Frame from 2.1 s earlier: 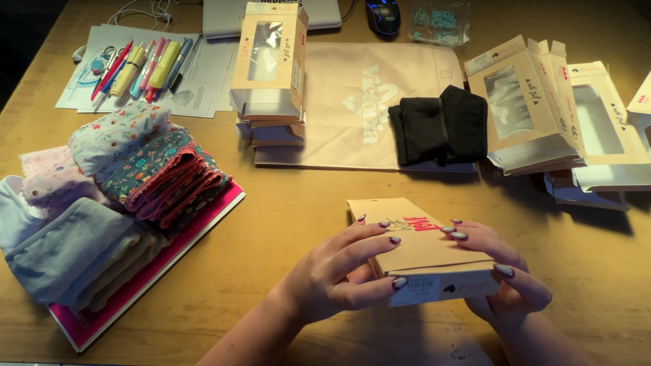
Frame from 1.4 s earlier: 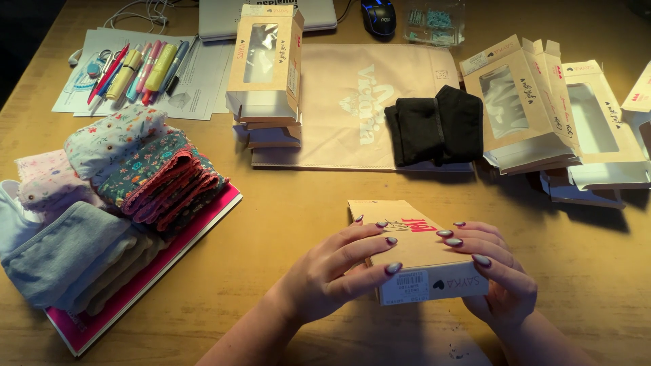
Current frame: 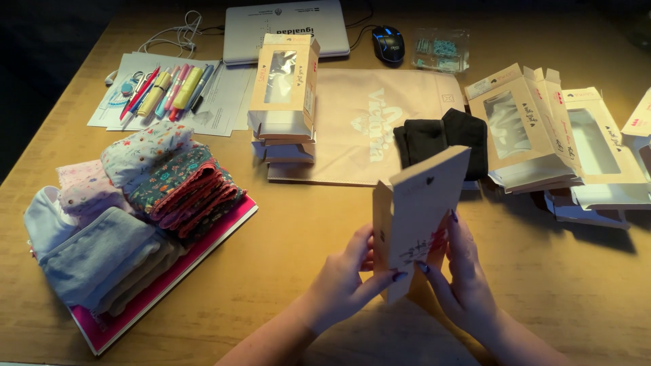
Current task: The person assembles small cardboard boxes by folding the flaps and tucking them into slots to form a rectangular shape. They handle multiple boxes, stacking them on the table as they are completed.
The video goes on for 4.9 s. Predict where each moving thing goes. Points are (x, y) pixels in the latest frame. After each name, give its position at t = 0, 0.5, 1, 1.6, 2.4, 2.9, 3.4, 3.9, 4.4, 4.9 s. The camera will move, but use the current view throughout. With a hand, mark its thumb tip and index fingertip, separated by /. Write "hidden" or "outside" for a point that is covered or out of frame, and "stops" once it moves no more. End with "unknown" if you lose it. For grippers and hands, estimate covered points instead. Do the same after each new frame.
kraft cardboard window box: (417, 222) (440, 251) (427, 282) (438, 269) (434, 258) (430, 261) (444, 274) (446, 274) (444, 270) (441, 264)
left hand: (394, 274)/(386, 227) (409, 314)/(407, 256) (403, 297)/(361, 238) (386, 289)/(387, 257) (392, 284)/(403, 278) (390, 286)/(400, 280) (390, 293)/(391, 283) (393, 292)/(398, 287) (394, 290)/(413, 295) (401, 305)/(405, 289)
right hand: (425, 266)/(453, 216) (417, 334)/(419, 316) (456, 332)/(437, 307) (465, 301)/(491, 281) (471, 303)/(478, 243) (471, 302)/(481, 283) (465, 298)/(533, 312) (487, 296)/(488, 306) (490, 306)/(487, 296) (478, 296)/(478, 291)

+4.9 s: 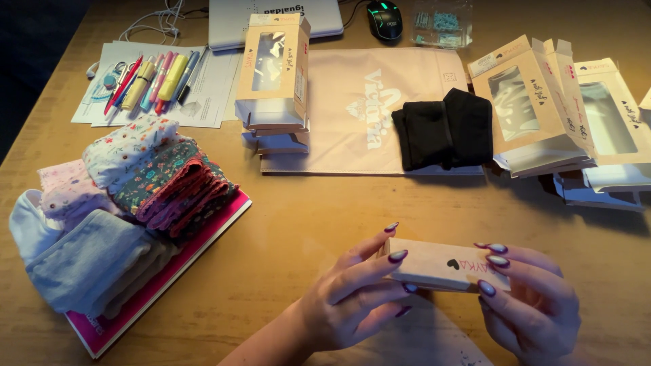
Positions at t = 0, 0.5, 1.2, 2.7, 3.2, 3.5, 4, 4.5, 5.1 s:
kraft cardboard window box: (444, 266) (437, 264) (436, 259) (352, 105) stops
kraft cardboard window box: (273, 68) (273, 68) (273, 68) (273, 68) (275, 68) (315, 72) (343, 197) (398, 237) (438, 269)
left hand: (402, 305)/(405, 289) (403, 303)/(404, 288) (398, 280)/(403, 273) (347, 241)/(342, 233) (346, 242)/(340, 242) (281, 224)/(278, 232) (288, 211)/(302, 176) (343, 250)/(328, 223) (389, 311)/(397, 314)
right hand: (484, 291)/(484, 288) (495, 296)/(498, 295) (487, 282)/(494, 278) (365, 127)/(364, 120) (308, 108)/(318, 120) (370, 127)/(384, 147) (413, 261)/(415, 249) (421, 287)/(445, 234) (459, 287)/(456, 219)

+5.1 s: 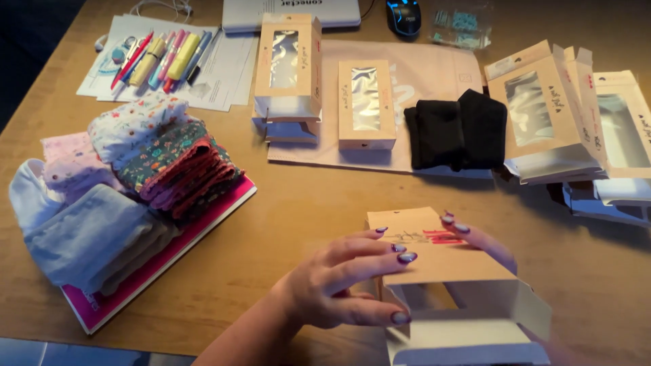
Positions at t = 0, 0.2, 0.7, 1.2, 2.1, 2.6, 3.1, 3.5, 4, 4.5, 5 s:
kraft cardboard window box: (448, 272) (444, 272) (433, 268) (440, 275) (440, 270) (438, 256) (441, 260) (435, 252) (428, 251) (430, 252) (438, 225)
left hand: (395, 312)/(404, 315) (382, 298)/(410, 309) (392, 269)/(416, 318) (419, 328)/(422, 334) (420, 329)/(422, 322) (398, 311)/(410, 320) (392, 292)/(419, 301) (400, 286)/(419, 294) (392, 279)/(409, 273) (393, 280)/(401, 260) (400, 300)/(409, 305)
right hand: (466, 292)/(467, 224) (505, 302)/(469, 227) (512, 291)/(463, 227) (543, 289)/(477, 223) (515, 350)/(478, 291) (504, 293)/(541, 273) (462, 318)/(496, 274) (464, 312)/(494, 253) (456, 298)/(483, 259) (460, 306)/(501, 258) (554, 284)/(505, 202)

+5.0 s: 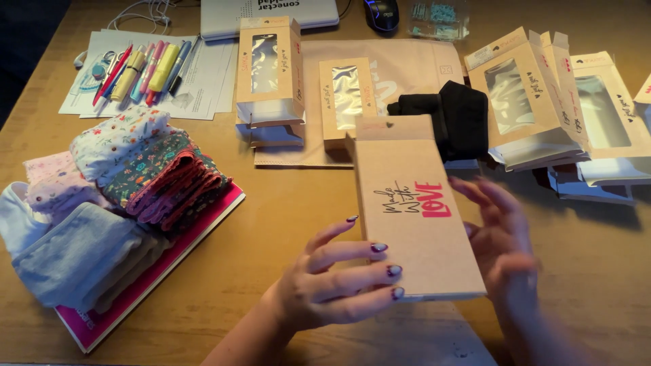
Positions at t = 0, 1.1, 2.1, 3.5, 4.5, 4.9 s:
kraft cardboard window box: (417, 213) (406, 211) (431, 243) (446, 274) (434, 257) (431, 242)
left hand: (384, 290)/(392, 294) (388, 271)/(374, 224) (375, 269)/(372, 236) (385, 286)/(398, 289) (383, 282)/(399, 280) (384, 265)/(396, 261)
right hand: (531, 261)/(484, 186) (406, 272)/(449, 194) (464, 278)/(505, 248) (500, 320)/(514, 286) (494, 280)/(490, 269) (480, 259)/(483, 250)

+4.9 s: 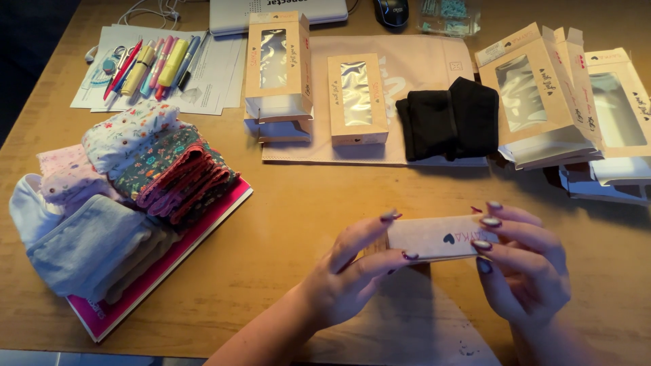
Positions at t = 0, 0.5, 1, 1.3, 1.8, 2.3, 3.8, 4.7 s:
kraft cardboard window box: (437, 239) (381, 198) (402, 158) (403, 87) (349, 84) stops
kraft cardboard window box: (277, 66) (277, 66) (277, 66) (277, 66) (277, 66) (277, 66) (433, 216) (438, 267)
left hand: (389, 262)/(401, 258) (350, 206)/(311, 160) (325, 190)/(304, 160) (369, 223)/(348, 182) (374, 230)/(353, 189) (360, 229)/(343, 202) (392, 265)/(363, 212) (371, 293)/(378, 262)
right hand: (487, 258)/(490, 249) (430, 238)/(414, 202) (448, 205)/(429, 185) (431, 124)/(423, 121) (357, 147)/(354, 106) (302, 132)/(296, 111) (432, 248)/(458, 198) (463, 280)/(453, 218)

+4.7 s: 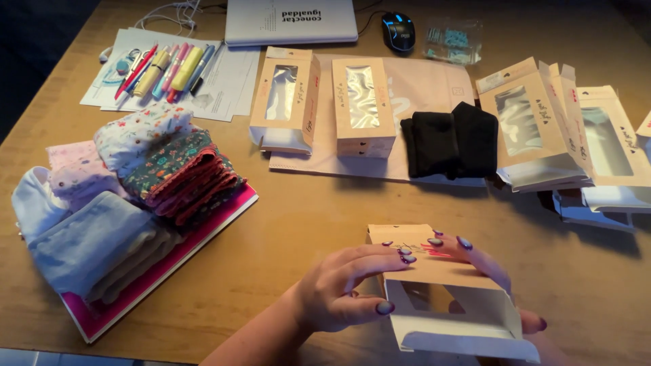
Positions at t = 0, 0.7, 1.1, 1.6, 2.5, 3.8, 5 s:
kraft cardboard window box: (444, 285) (438, 280) (435, 278) (434, 268) (434, 262) (428, 213) (391, 176)
left hand: (387, 305)/(396, 275) (414, 305)/(417, 298) (408, 298)/(414, 291) (412, 308)/(414, 298) (395, 285)/(409, 264) (411, 301)/(421, 269) (399, 268)/(390, 235)
right hand: (471, 297)/(461, 237) (443, 297)/(495, 287) (470, 308)/(475, 297) (530, 314)/(516, 299) (464, 295)/(497, 262) (497, 283)/(467, 256) (482, 273)/(496, 249)

